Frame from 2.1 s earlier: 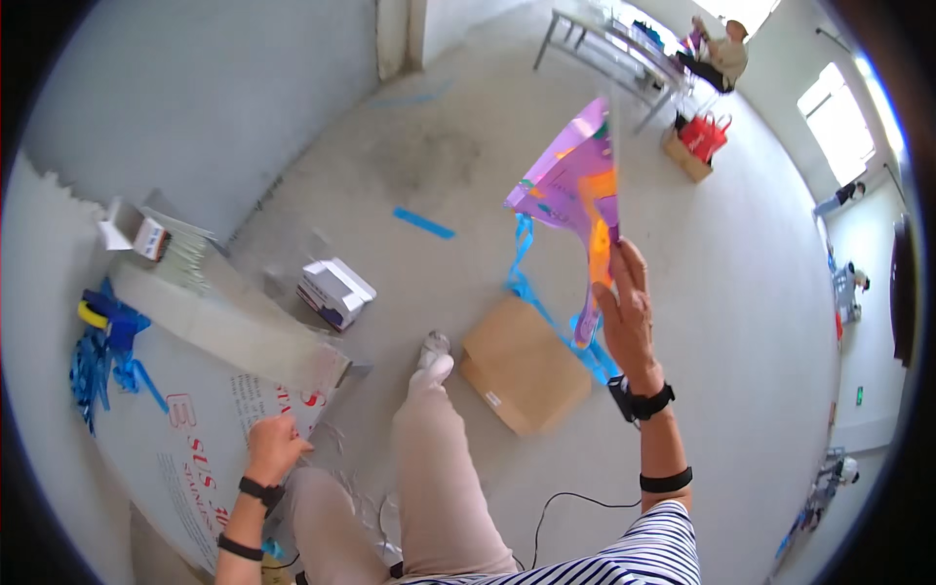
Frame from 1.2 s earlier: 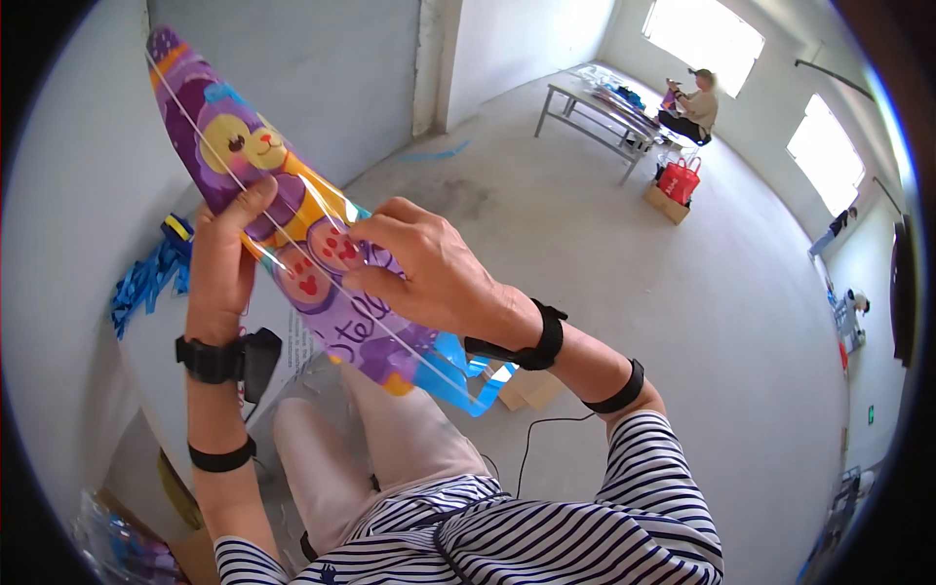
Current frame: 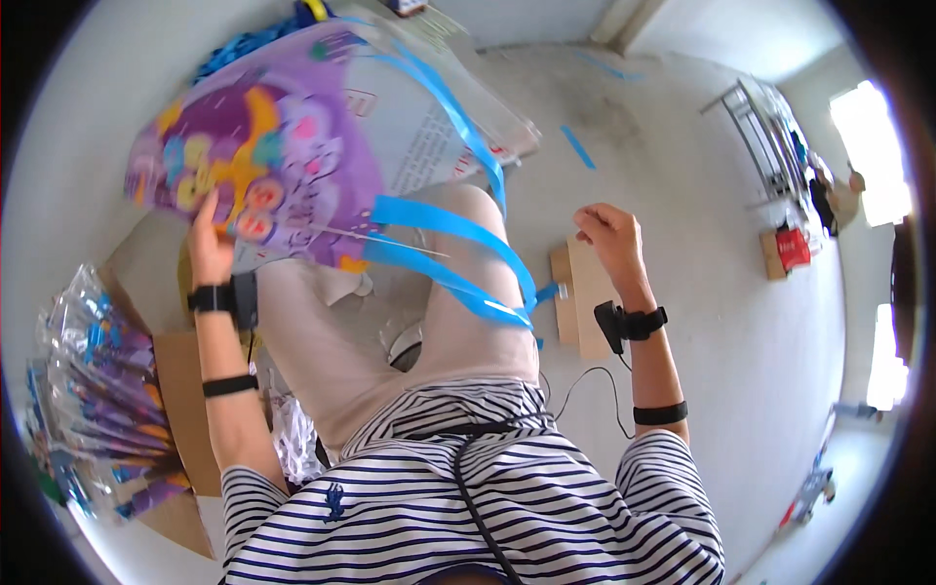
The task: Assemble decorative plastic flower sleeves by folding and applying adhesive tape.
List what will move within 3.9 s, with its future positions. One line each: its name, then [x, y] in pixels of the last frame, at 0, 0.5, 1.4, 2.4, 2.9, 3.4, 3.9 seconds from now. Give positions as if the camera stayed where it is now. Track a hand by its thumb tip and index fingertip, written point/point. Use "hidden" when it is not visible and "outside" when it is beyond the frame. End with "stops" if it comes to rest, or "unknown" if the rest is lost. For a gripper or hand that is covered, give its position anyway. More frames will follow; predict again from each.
purple cartoon plastic sheet with blue streamers: [256, 154] [305, 206] [330, 171] [319, 188] [305, 200] [314, 187] [314, 170]
left hand: [212, 193]/[217, 178] [255, 240]/[263, 238] [278, 201]/[293, 204] [339, 239]/[355, 240] [207, 284]/[196, 273] [257, 265]/[255, 248] [250, 231]/[243, 228]
right hand: [580, 216]/[579, 220] [587, 275]/[583, 283] [553, 315]/[551, 321] [459, 155]/[470, 135] [455, 176]/[454, 162] [458, 155]/[458, 153] [459, 147]/[453, 131]

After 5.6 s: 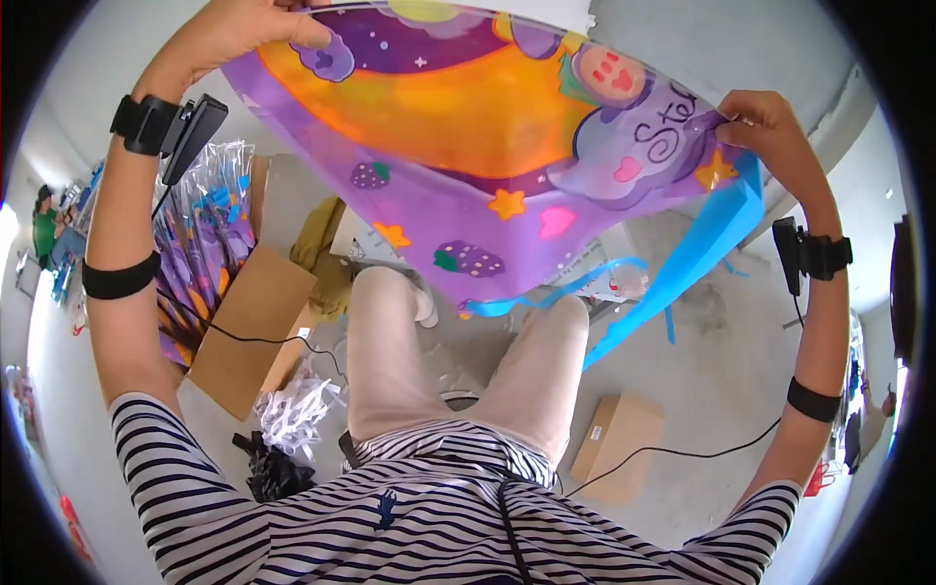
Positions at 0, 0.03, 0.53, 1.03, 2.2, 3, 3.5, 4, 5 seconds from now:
purple cartoon plastic sheet with blue streamers: [483, 132] [477, 127] [468, 99] [505, 1] [453, 179] [456, 188] [457, 199] [453, 197] [452, 205]
left hand: [328, 29]/[325, 29] [329, 34]/[324, 34] [360, 22]/[356, 18] outside [472, 203]/[478, 207] [476, 230]/[479, 234] [481, 254]/[477, 266] [496, 273]/[506, 257] [349, 229]/[348, 214]
right hand: [731, 121]/[732, 121] [725, 114]/[726, 115] [620, 32]/[620, 32] [642, 6]/outside [510, 253]/[503, 252] [719, 262]/[703, 251] [724, 317]/[698, 332] [552, 265]/[551, 253] [566, 266]/[563, 266]

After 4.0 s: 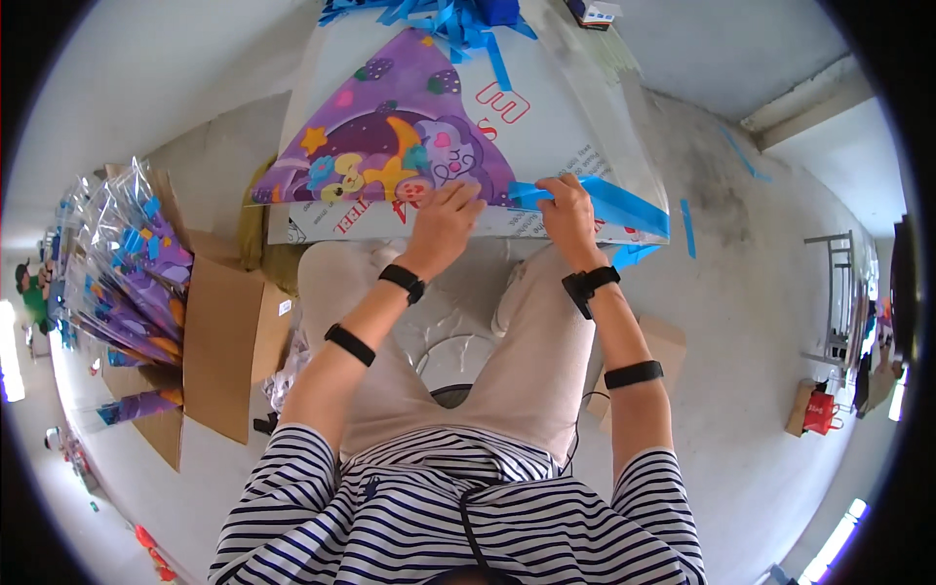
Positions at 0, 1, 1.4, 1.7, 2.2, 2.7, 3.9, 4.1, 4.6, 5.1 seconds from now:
purple cartoon plastic sheet with blue streamers: [395, 135] [400, 141] [395, 148] [397, 148] [396, 140] [395, 144] [411, 141] stops
left hand: [470, 224]/[480, 203] [285, 202]/[280, 185] [275, 210]/[275, 209] [278, 231]/[275, 228] [278, 206]/[278, 200] [334, 208]/[335, 193] [478, 209]/[485, 193] [494, 198]/[499, 191] [494, 187]/[496, 187] [494, 184]/[495, 183]
right hand: [544, 203]/[540, 186] [563, 196]/[559, 196] [462, 213]/[454, 200] [421, 208]/[414, 196] [425, 203]/[417, 194] [427, 201]/[417, 189] [564, 197]/[570, 193] [581, 205]/[581, 209] [582, 182]/[577, 186] [578, 185]/[578, 187]

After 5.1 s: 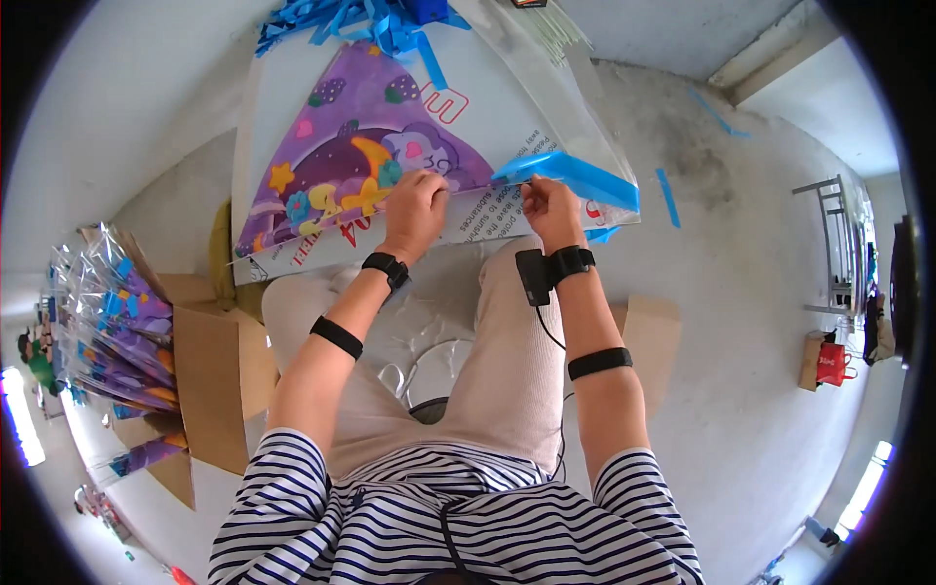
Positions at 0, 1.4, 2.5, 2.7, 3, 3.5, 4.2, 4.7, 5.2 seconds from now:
left hand: [443, 190]/[443, 189] [472, 191]/[473, 191] [469, 192]/[469, 193] [470, 196]/[469, 196] [469, 215]/[468, 208] [462, 205]/[462, 194] [454, 203]/[452, 201] [486, 208]/[493, 195] [493, 202]/[495, 202]
right hand: [535, 175]/[535, 177] [529, 184]/[529, 177] [574, 152]/[536, 176] [563, 147]/[543, 165] [556, 137]/[550, 140] [558, 134]/[551, 135] [571, 168]/[564, 159] [574, 183]/[568, 172] [584, 158]/[577, 166]

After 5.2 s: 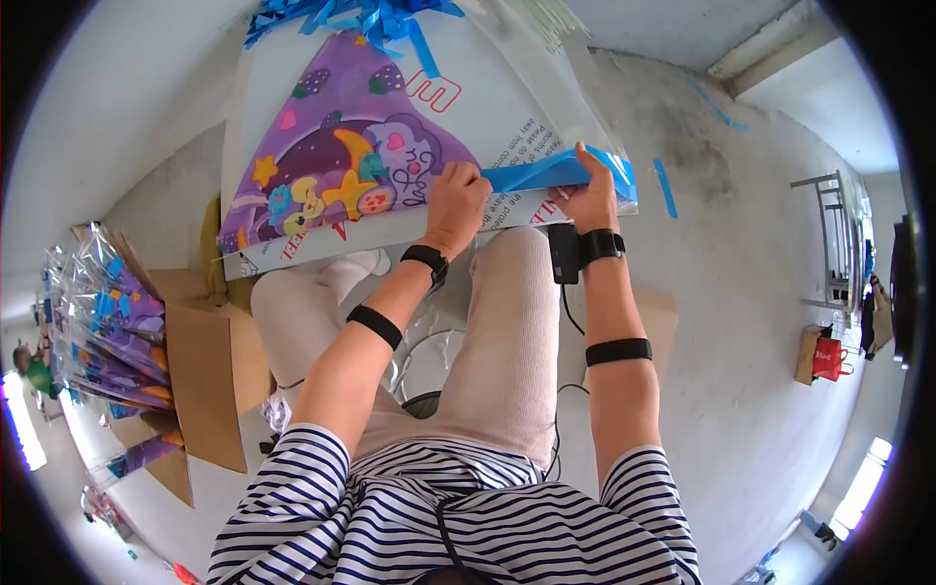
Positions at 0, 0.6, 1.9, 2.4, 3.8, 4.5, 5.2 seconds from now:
purple cartoon plastic sheet with blue streamers: [344, 146] [342, 147] [341, 147] [346, 147] [374, 141] [338, 144] [312, 157]
left hand: [484, 192]/[487, 192] [480, 201]/[487, 186] [480, 201]/[499, 192] [477, 203]/[496, 193] [471, 205]/[493, 193] [476, 206]/[494, 194] [229, 214]/[237, 189]
right hand: [578, 148]/[571, 155] [590, 145]/[580, 153] [557, 180]/[543, 178] [678, 190]/[678, 187] [661, 177]/[627, 166] [789, 57]/[771, 39] [237, 304]/[223, 287]

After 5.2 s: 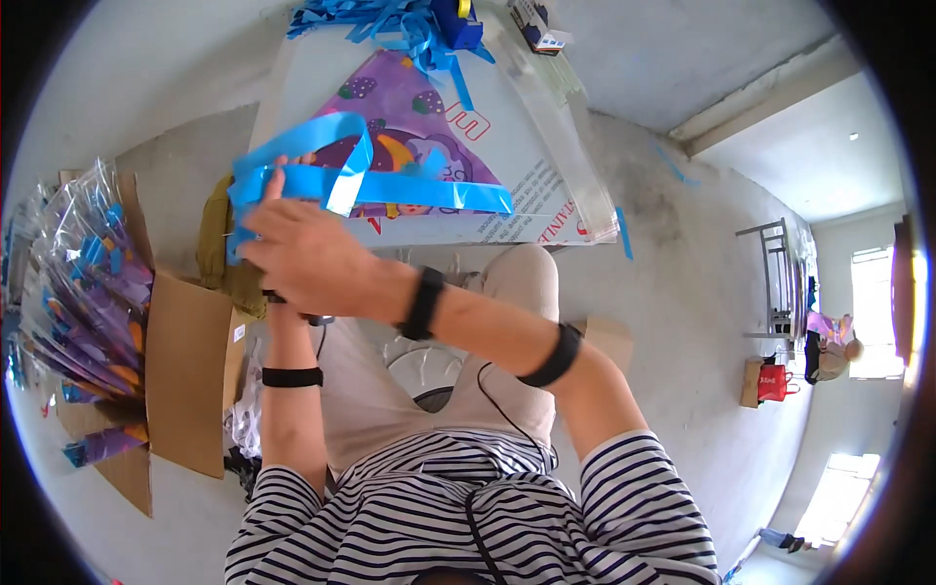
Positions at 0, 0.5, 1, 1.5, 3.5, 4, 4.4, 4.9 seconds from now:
left hand: [278, 182]/[287, 161] [255, 183]/[260, 173] [266, 178]/[272, 164] [189, 182]/[200, 169] [469, 206]/[471, 198] [467, 204]/[476, 193] [468, 202]/[478, 195] [377, 140]/[368, 127]
right hand: [283, 268]/[273, 247] [511, 204]/[513, 197] [491, 205]/[497, 194] [496, 203]/[502, 193] [514, 218]/[516, 210] [511, 216]/[512, 210] [506, 211]/[512, 211] [499, 211]/[516, 215]

